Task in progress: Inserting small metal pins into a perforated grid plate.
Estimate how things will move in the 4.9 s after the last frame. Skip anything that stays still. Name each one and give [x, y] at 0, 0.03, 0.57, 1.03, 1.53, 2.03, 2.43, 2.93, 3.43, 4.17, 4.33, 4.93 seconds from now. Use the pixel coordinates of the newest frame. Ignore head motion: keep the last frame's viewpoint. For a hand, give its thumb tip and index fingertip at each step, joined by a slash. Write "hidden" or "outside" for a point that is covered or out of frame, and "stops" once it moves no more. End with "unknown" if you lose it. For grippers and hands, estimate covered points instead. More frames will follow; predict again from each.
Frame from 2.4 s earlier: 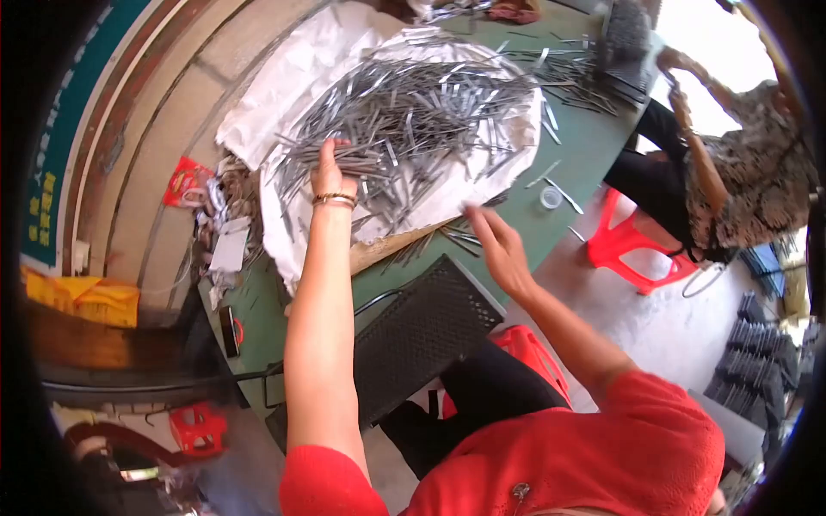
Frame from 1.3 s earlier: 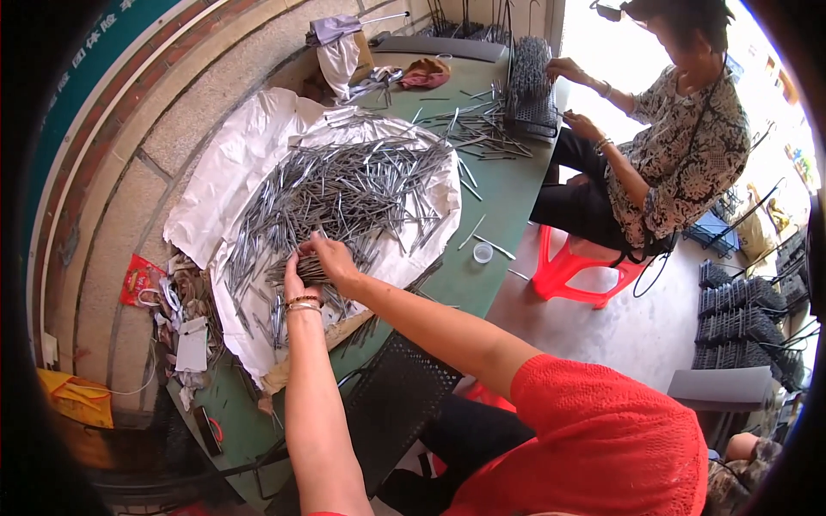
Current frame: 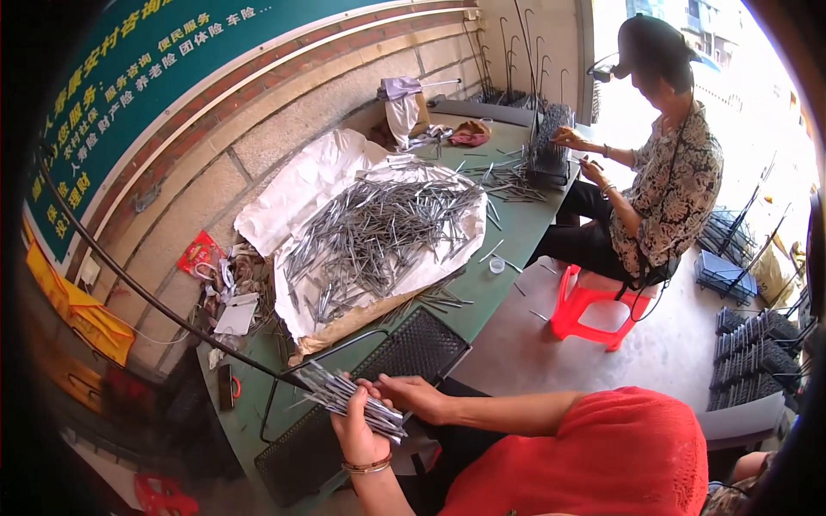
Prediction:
bundle of metal pins: [351, 401] [353, 403] [374, 401] [359, 402] [341, 435] outside outside outside outside stops
left hand: [365, 390]/[359, 376] [363, 391]/[354, 379] [393, 390]/[378, 388] [377, 386]/[370, 384] [347, 425]/[349, 423] outside [270, 511]/[276, 515] [275, 512]/[277, 515] outside stops
right hand: [381, 379]/[365, 389] [387, 382]/[367, 398] [394, 393]/[381, 403] [383, 387]/[373, 399] [369, 409]/[359, 424] [365, 369]/[356, 352] [445, 289]/[444, 283] [441, 309]/[432, 314] [434, 311]/[446, 276] [453, 291]/[453, 286] [456, 291]/[455, 286] [415, 259]/[419, 251]

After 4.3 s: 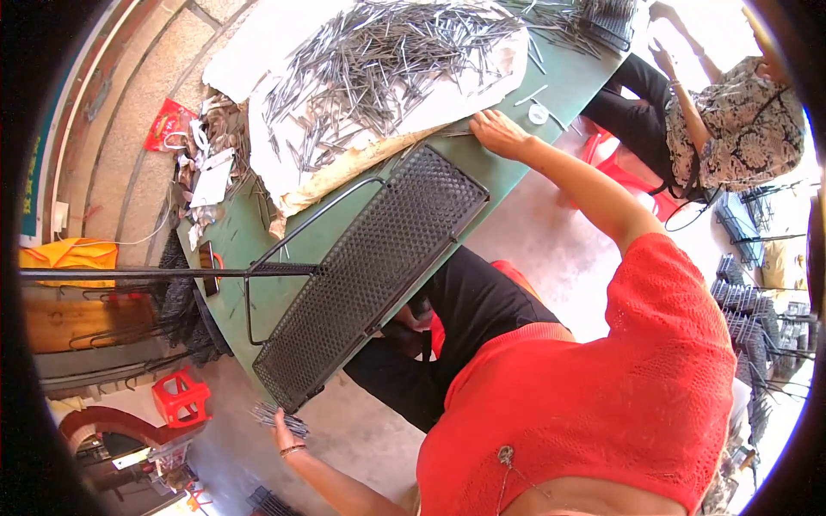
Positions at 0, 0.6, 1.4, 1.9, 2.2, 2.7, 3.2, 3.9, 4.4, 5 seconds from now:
paper sack holding a pile of metal pins: [378, 77] [378, 77] [379, 84] [371, 74] [372, 70] [374, 67] [375, 73] [364, 76] [384, 50] [362, 77]
right hand: [482, 134]/[482, 128] [435, 89]/[441, 79] [419, 140]/[424, 134] [407, 163]/[374, 132] [387, 161]/[369, 130] [386, 136]/[378, 107] [387, 143]/[379, 118] [312, 176]/[315, 176] [408, 119]/[410, 115] [423, 77]/[419, 71]

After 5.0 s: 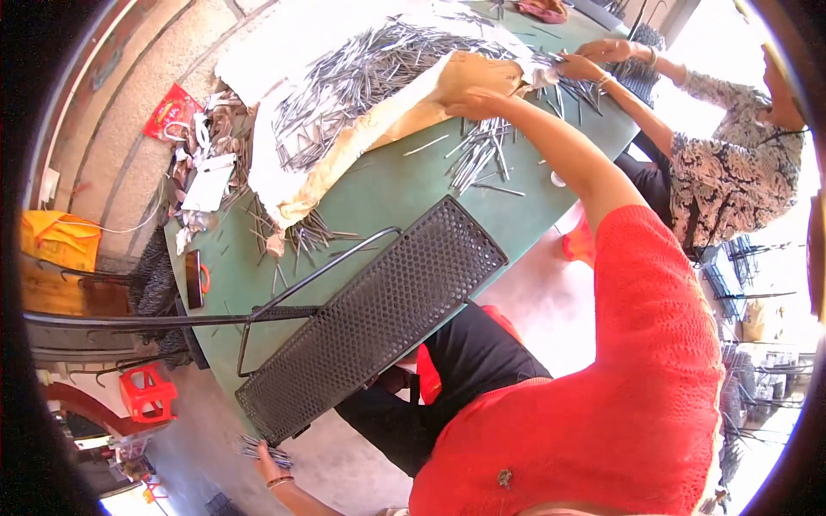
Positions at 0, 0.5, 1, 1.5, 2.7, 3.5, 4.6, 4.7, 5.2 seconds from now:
bundle of metal pins: [265, 451] [269, 455] [270, 455] [280, 458] [280, 466] [280, 430] [339, 416] [335, 417] [322, 416]
black perforated grid plate with hook rod: [372, 319] [372, 319] [372, 319] [376, 342] [372, 339] [373, 289] [369, 296] stops
paper sack holding a pile of metal pins: [381, 101] [394, 110] [396, 98] [418, 89] [387, 101] [389, 90] stops
left hand: [258, 439]/[265, 442] [259, 441]/[267, 445] [271, 450]/[272, 450] [278, 458]/[273, 455] [281, 457]/[276, 451] [273, 414]/[270, 406] [346, 410]/[343, 394] [344, 413]/[339, 398] [330, 414]/[325, 395]
right hand: [448, 114]/[444, 106] [451, 165]/[446, 154] [343, 209]/[337, 203] [273, 167]/[265, 157] [277, 229]/[285, 221] [476, 188]/[478, 167] [314, 395]/[323, 391] [307, 398]/[315, 393] [240, 368]/[236, 358]

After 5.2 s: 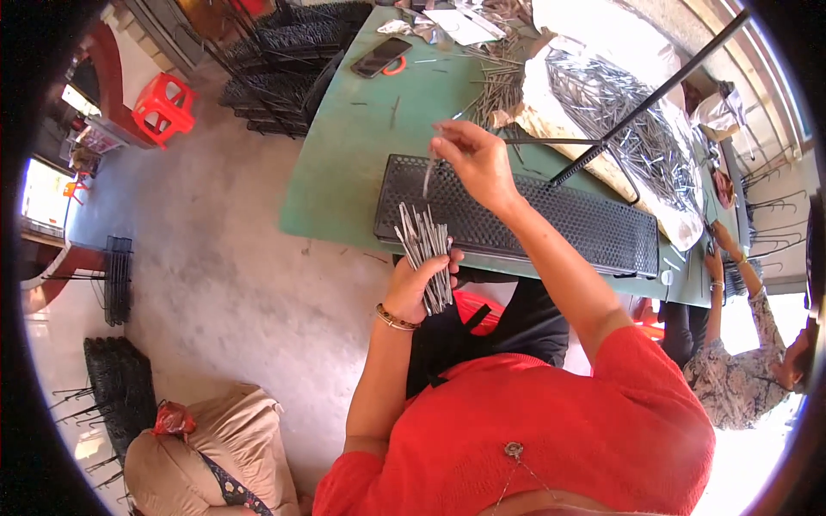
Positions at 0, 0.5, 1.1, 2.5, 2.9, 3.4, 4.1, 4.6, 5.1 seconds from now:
small pinch of metal pins: [429, 174] [407, 139] [404, 152] hidden hidden hidden hidden hidden hidden
small pinch of metal pins: hidden hidden hidden [436, 199] [411, 145] [409, 147] [409, 150] [402, 153] hidden
left hand: [445, 259]/[448, 242] [448, 267]/[451, 257] [448, 269]/[453, 257] [445, 264]/[447, 245] [446, 263]/[450, 249] [447, 269]/[452, 260] [452, 268]/[455, 258] [456, 269]/[454, 261] [453, 263]/[454, 249]
right hand: [437, 143]/[435, 134] [410, 133]/[414, 118] [399, 152]/[398, 140] [436, 171]/[434, 175] [412, 132]/[416, 123] [410, 139]/[417, 128] [411, 146]/[413, 132] [407, 151]/[408, 142] [420, 154]/[418, 143]

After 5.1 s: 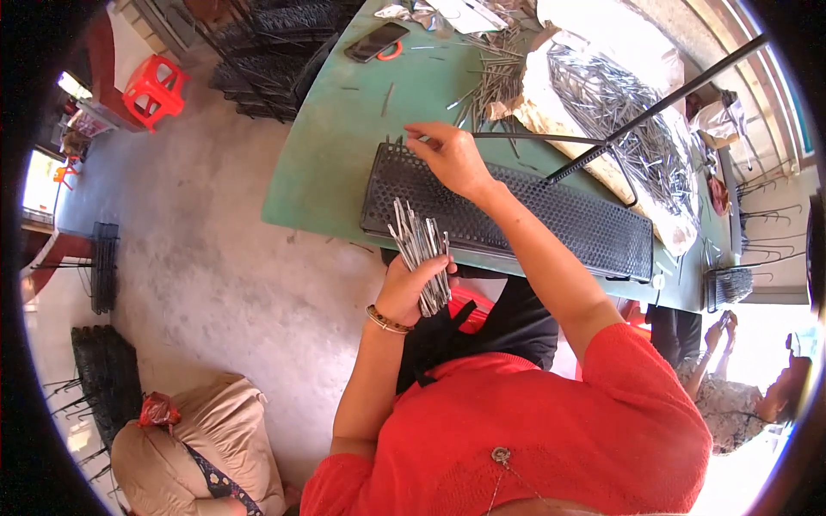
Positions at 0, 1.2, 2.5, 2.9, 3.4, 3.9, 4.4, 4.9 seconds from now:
small pinch of metal pins: hidden [439, 213] [400, 141] [402, 144] hidden hidden hidden hidden
small pinch of metal pins: hidden hidden hidden hidden [445, 246] [438, 139] stops
right hand: [412, 144]/[411, 133] [435, 173]/[432, 183] [413, 142]/[409, 130] [416, 152]/[418, 141] [434, 213]/[432, 217] [444, 124]/[443, 121] [436, 126]/[437, 114] [438, 131]/[434, 122]

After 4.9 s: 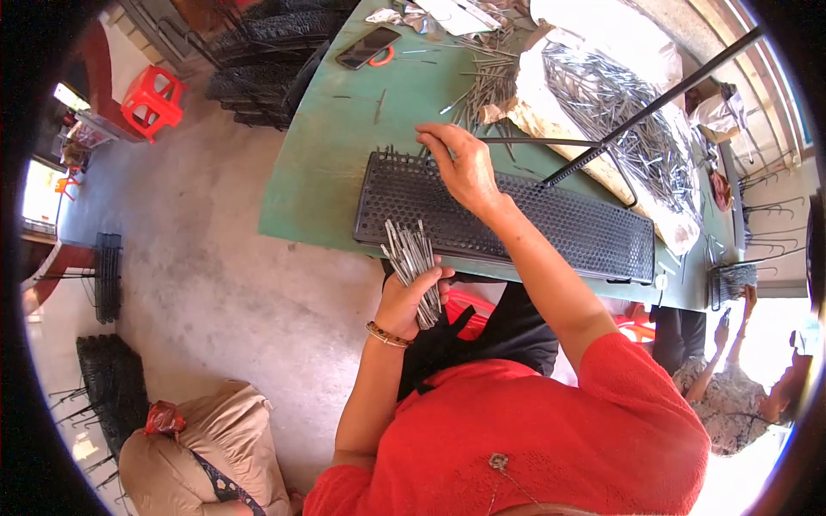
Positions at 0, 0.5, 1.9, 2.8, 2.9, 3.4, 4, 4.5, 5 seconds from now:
bundle of metal pins: [413, 270] [405, 270] [427, 269] [418, 268] [412, 267] [412, 268] [427, 297] [446, 294] [448, 293]
small pinch of metal pins: hidden hidden hidden [448, 153] [440, 153] [440, 156] [437, 184] [436, 184] [428, 183]
left hand: [437, 271]/[439, 259] [430, 273]/[431, 262] [448, 271]/[451, 261] [442, 265]/[443, 257] [436, 265]/[436, 258] [428, 260]/[430, 253] [447, 291]/[453, 280] [464, 294]/[469, 285] [470, 295]/[472, 287]
right hand: [429, 139]/[425, 129] [423, 153]/[419, 136] [430, 151]/[436, 148] [450, 146]/[453, 135] [444, 144]/[447, 131] [445, 148]/[447, 136] [446, 172]/[446, 162] [444, 177]/[441, 167] [436, 190]/[432, 169]

